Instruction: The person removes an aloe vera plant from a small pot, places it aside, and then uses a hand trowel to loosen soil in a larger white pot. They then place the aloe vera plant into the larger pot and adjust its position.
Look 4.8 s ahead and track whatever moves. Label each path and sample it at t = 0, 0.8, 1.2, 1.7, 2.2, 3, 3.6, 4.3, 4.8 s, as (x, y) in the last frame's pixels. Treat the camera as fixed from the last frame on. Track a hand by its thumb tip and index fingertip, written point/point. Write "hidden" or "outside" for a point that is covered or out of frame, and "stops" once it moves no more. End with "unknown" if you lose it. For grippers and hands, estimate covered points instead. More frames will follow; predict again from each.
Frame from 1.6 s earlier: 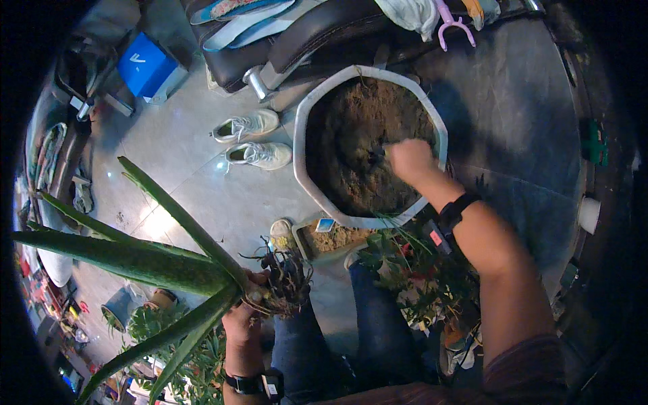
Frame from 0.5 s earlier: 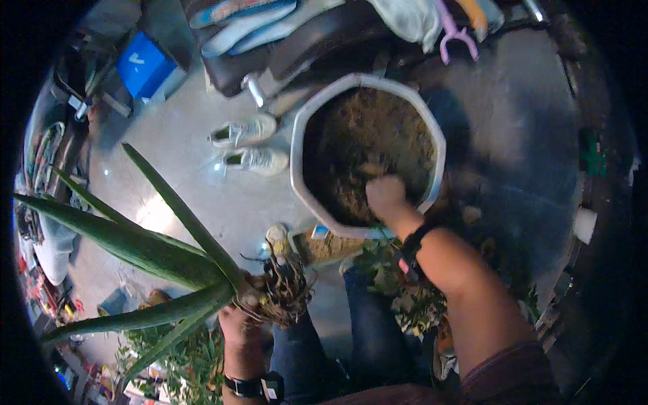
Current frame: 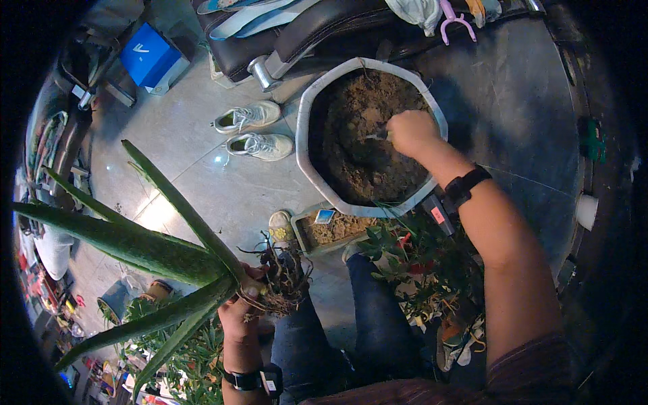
aloe vera plant: (190, 263) (199, 253) (198, 247) (203, 244) (207, 250) (220, 257) (249, 173) (353, 119) (374, 132)
hand trowel with yellow handle: (379, 136) (399, 128) (397, 128) (383, 142) (388, 127) (397, 155) (378, 146) hidden hidden
left hand: (254, 291)/(244, 268) (263, 287)/(252, 263) (261, 286)/(252, 260) (268, 280)/(256, 255) (272, 282)/(259, 255) (299, 267)/(286, 244) (332, 188)/(318, 177) (355, 132)/(353, 125) (365, 139)/(362, 129)
right hand: (398, 138)/(400, 135) (413, 142)/(412, 136) (413, 138)/(411, 135) (396, 155)/(396, 147) (406, 135)/(407, 129) (415, 153)/(414, 153) (387, 161)/(386, 162) (390, 189)/(391, 178) (388, 188)/(390, 179)

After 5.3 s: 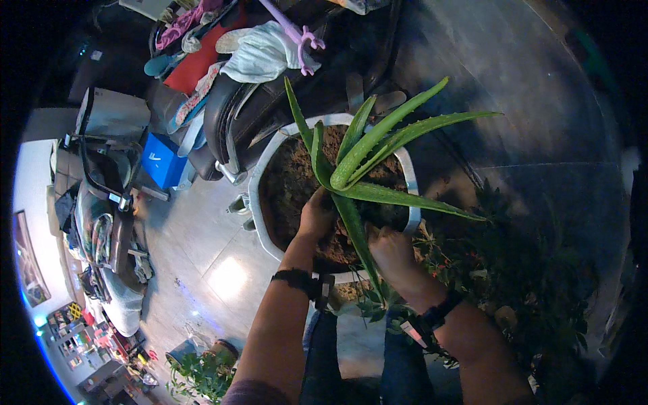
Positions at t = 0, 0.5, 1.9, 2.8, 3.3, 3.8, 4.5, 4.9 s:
aloe vera plant: (349, 172) (374, 146) (310, 191) (315, 186) (320, 188) (303, 207) (317, 206) (332, 214)
hand trowel with yellow handle: hidden hidden (363, 224) hidden hidden (376, 226) (383, 195) (375, 204)
left hand: (335, 204)/(330, 191) (385, 157)/(363, 111) (298, 190)/(296, 170) (311, 156)/(304, 136) (326, 160)/(321, 138) (306, 211)/(304, 183) (318, 221)/(326, 191) (336, 244)/(347, 220)
right hand: (376, 239)/(375, 232) (371, 243)/(367, 223) (375, 241)/(366, 222) (371, 234)/(372, 231) (364, 232)/(369, 226) (407, 244)/(397, 229) (397, 221)/(400, 224) (390, 216)/(395, 219)

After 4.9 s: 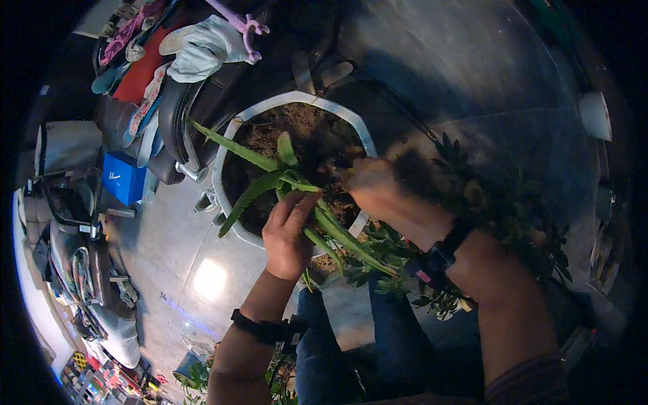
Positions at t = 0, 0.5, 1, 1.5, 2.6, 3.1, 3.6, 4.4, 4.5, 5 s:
aloe vera plant: (299, 190) (289, 187) (278, 190) (276, 191) (285, 173) (286, 167) (285, 175) (267, 180) (269, 180) (277, 185)
hand trowel with yellow handle: (337, 174) (352, 146) (322, 172) hidden (372, 197) (320, 214) (333, 217) (347, 145) (347, 141) (335, 159)
left hand: (308, 218)/(314, 193) (294, 216)/(292, 188) (318, 234)/(317, 210) (328, 238)/(328, 212) (295, 142)/(281, 121) (308, 130)/(293, 115) (286, 161)/(277, 137) (281, 210)/(270, 187) (283, 212)/(273, 189) (312, 212)/(292, 183)
right hand: (354, 182)/(359, 185) (369, 163)/(364, 150) (328, 169)/(327, 160) (323, 162)/(323, 157) (389, 215)/(373, 200) (340, 225)/(336, 215) (343, 222)/(342, 216) (380, 167)/(366, 152) (378, 165)/(362, 150) (336, 200)/(315, 157)

